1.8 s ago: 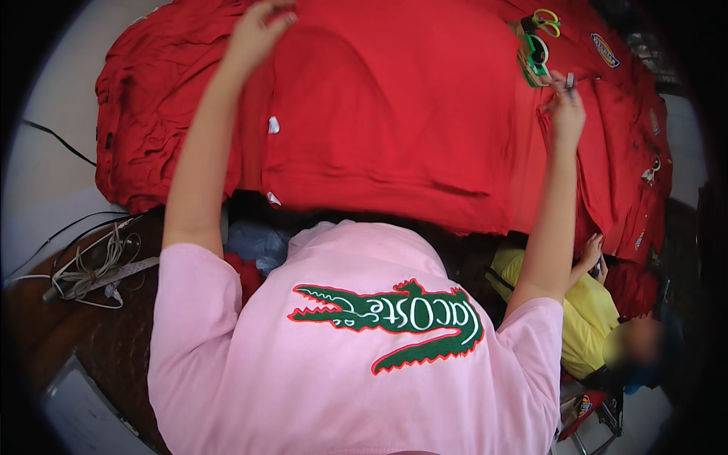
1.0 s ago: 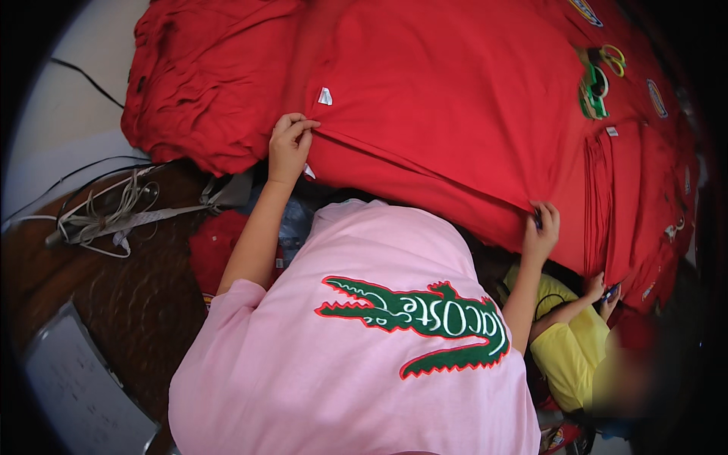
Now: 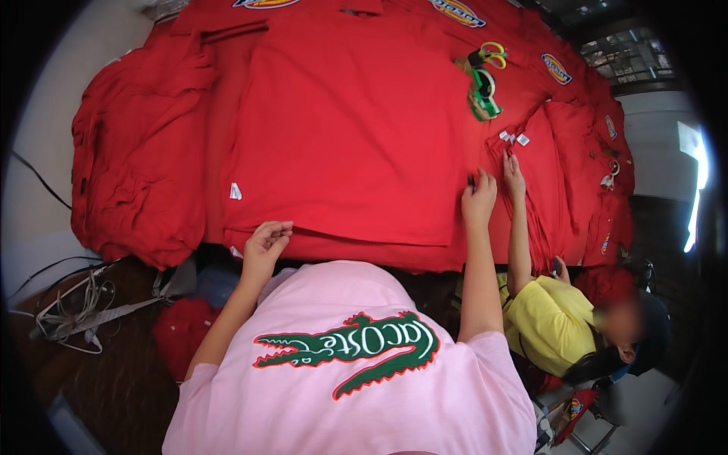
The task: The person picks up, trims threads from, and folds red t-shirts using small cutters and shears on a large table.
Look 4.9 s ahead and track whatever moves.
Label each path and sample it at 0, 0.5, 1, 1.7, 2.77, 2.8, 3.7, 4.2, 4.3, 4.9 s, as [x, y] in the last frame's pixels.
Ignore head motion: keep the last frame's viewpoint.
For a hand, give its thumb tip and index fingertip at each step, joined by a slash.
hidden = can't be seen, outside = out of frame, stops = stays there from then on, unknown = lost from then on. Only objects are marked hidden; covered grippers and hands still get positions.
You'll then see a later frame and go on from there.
red Dickies t-shirt: [350, 131] [345, 126] [334, 144] [338, 146] [333, 142] [333, 142] [342, 140] stops
yellow-handled scissors: [485, 55] [487, 53] [523, 42] [386, 200] [353, 218] [352, 218] [419, 193] [491, 214] [486, 213] [481, 216]
left hand: [287, 239]/[289, 222] [307, 243]/[306, 226] [317, 239]/[311, 227] [328, 221]/[306, 204] [316, 221]/[284, 199] [316, 221]/[284, 198] [305, 232]/[281, 208] [244, 226]/[243, 208] [240, 224]/[242, 210] [256, 208]/[241, 198]
right hand: [474, 181]/[483, 164] [496, 51]/[500, 50] [537, 50]/[547, 47] [387, 231]/[379, 224] [370, 235]/[377, 222] [368, 234]/[376, 221] [415, 216]/[421, 208] [484, 228]/[496, 234] [479, 227]/[492, 233] [443, 241]/[438, 222]

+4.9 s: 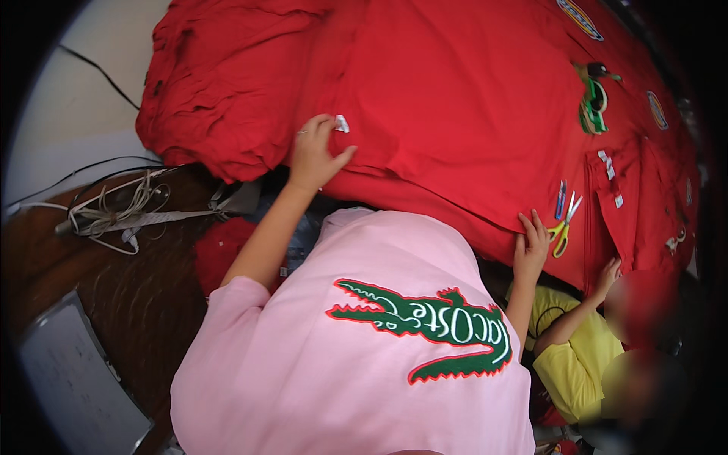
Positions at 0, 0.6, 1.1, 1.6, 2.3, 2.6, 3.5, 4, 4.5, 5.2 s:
red Dickies t-shirt: [455, 97] [450, 95] [448, 95] [442, 97] [440, 97] [440, 98] [438, 103] [465, 82] [456, 90] [457, 85]
left hand: [347, 145]/[334, 131] [345, 131]/[339, 119] [343, 122]/[325, 113] [331, 121]/[319, 111] [311, 117]/[305, 115] [309, 116]/[304, 115] [332, 185]/[324, 166] [332, 92]/[329, 96] [333, 84]/[322, 94] [424, 149]/[430, 137]
right hand: [523, 236]/[523, 215] [526, 230]/[526, 213] [526, 228]/[526, 212] [528, 227]/[528, 213] [528, 227]/[528, 214] [527, 227]/[529, 215] [539, 222]/[535, 207] [568, 177]/[564, 176] [562, 175]/[557, 180] [486, 137]/[493, 125]

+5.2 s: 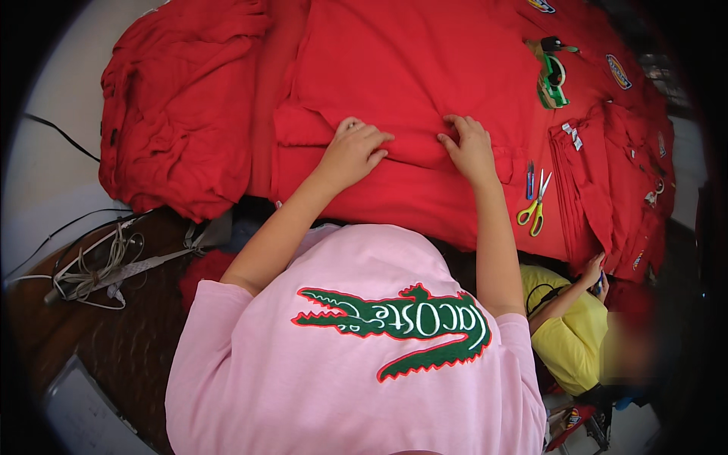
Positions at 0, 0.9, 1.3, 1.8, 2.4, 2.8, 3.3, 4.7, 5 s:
red Dickies t-shirt: [409, 85] [439, 106] [396, 109] [405, 135] [444, 188] [599, 289] outside [405, 119] [406, 124]
left hand: [384, 157]/[388, 143] [466, 84]/[477, 93] [356, 126]/[364, 105] [331, 61]/[353, 37] [235, 119]/[258, 115] unknown
right hand: [446, 133]/[452, 120] [470, 129]/[553, 70] [464, 116]/[434, 94] [521, 152]/[484, 103] [574, 262]/[585, 250] [673, 303]/[685, 293] unknown

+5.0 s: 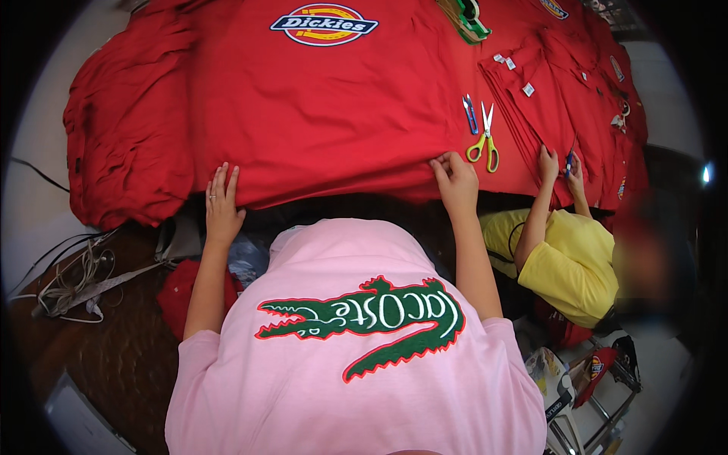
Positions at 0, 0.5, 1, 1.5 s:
left hand: [233, 206]/[237, 167] [224, 194]/[225, 174] [230, 181]/[225, 174] [224, 186]/[219, 171]
right hand: [434, 164]/[440, 166] [414, 208]/[428, 189] [410, 206]/[413, 196] [454, 204]/[452, 193]

